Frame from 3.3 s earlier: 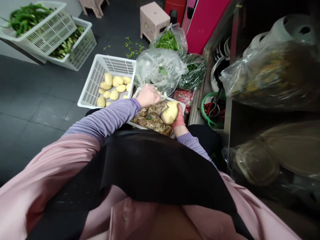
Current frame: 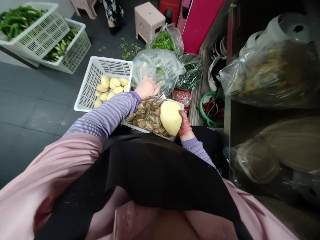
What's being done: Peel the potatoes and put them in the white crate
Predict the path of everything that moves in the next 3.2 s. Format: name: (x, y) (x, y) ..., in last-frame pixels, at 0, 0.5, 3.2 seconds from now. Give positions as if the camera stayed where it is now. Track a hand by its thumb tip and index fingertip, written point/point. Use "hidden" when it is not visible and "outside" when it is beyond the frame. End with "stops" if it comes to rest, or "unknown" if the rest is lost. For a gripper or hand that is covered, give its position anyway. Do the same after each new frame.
metal vegetable peeler: (161, 97) (170, 116) (167, 110)
left hand: (159, 85)/(150, 90) (167, 102)/(158, 105) (164, 94)/(154, 96)
right hand: (179, 109)/(174, 108) (183, 106)/(174, 104) (175, 111)/(167, 114)

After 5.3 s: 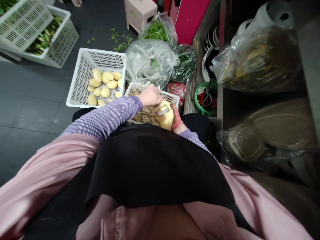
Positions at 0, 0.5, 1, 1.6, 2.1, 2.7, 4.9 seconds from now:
metal vegetable peeler: hidden hidden (156, 91) (155, 88) (158, 97) hidden (152, 106)
large oblong potato: (165, 115) (166, 111) (166, 111) (167, 112) (167, 114) (168, 105) (183, 93)
right hand: (170, 101)/(162, 103) (175, 101)/(166, 101) (174, 101)/(166, 101) (176, 101)/(165, 102) (173, 108)/(167, 106) (177, 95)/(169, 97) (194, 87)/(184, 85)

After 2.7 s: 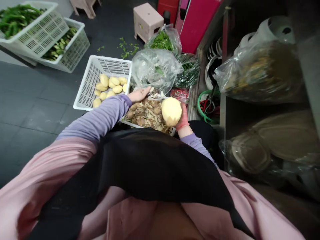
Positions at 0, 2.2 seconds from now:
large oblong potato: (171, 111) (186, 100)
right hand: (180, 102)/(172, 104) (197, 94)/(188, 92)

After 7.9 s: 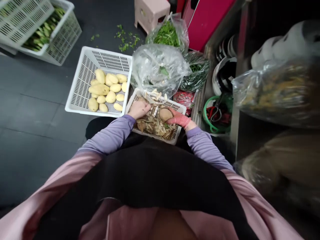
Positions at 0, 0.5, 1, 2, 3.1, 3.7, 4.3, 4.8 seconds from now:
metal vegetable peeler: (154, 109) (166, 117) (167, 105) (172, 108) hidden (172, 115) (174, 121) (162, 108)
small potato: hidden (173, 132) (179, 121) (181, 124) (178, 128) (184, 123) (177, 127) (174, 130)
left hand: (150, 106)/(145, 111) (164, 113)/(158, 115) (167, 99)/(162, 104) (167, 99)/(162, 108) unknown

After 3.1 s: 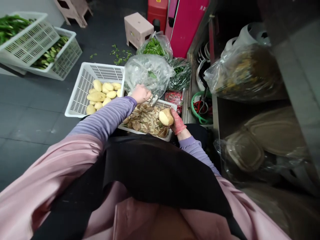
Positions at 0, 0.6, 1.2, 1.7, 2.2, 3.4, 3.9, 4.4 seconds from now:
metal vegetable peeler: hidden (160, 107) (162, 112) (151, 103) (161, 108) hidden (151, 98) (158, 104)
small potato: (166, 117) (168, 111) (165, 117) (165, 122) hidden (166, 117) (165, 115) (166, 113)
right hand: (170, 105)/(165, 108) (178, 106)/(167, 104) (169, 107)/(162, 111) (166, 108)/(163, 111) unknown

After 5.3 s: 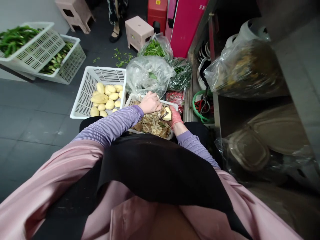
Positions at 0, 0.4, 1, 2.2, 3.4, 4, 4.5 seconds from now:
metal vegetable peeler: (162, 111) (158, 103) (157, 105) (155, 104) (160, 112) stops
left hand: (160, 102)/(154, 107) (156, 100)/(151, 105) (153, 98)/(147, 102) (155, 98)/(149, 103) (158, 103)/(152, 108) (156, 100)/(152, 106) (152, 99)/(147, 104)

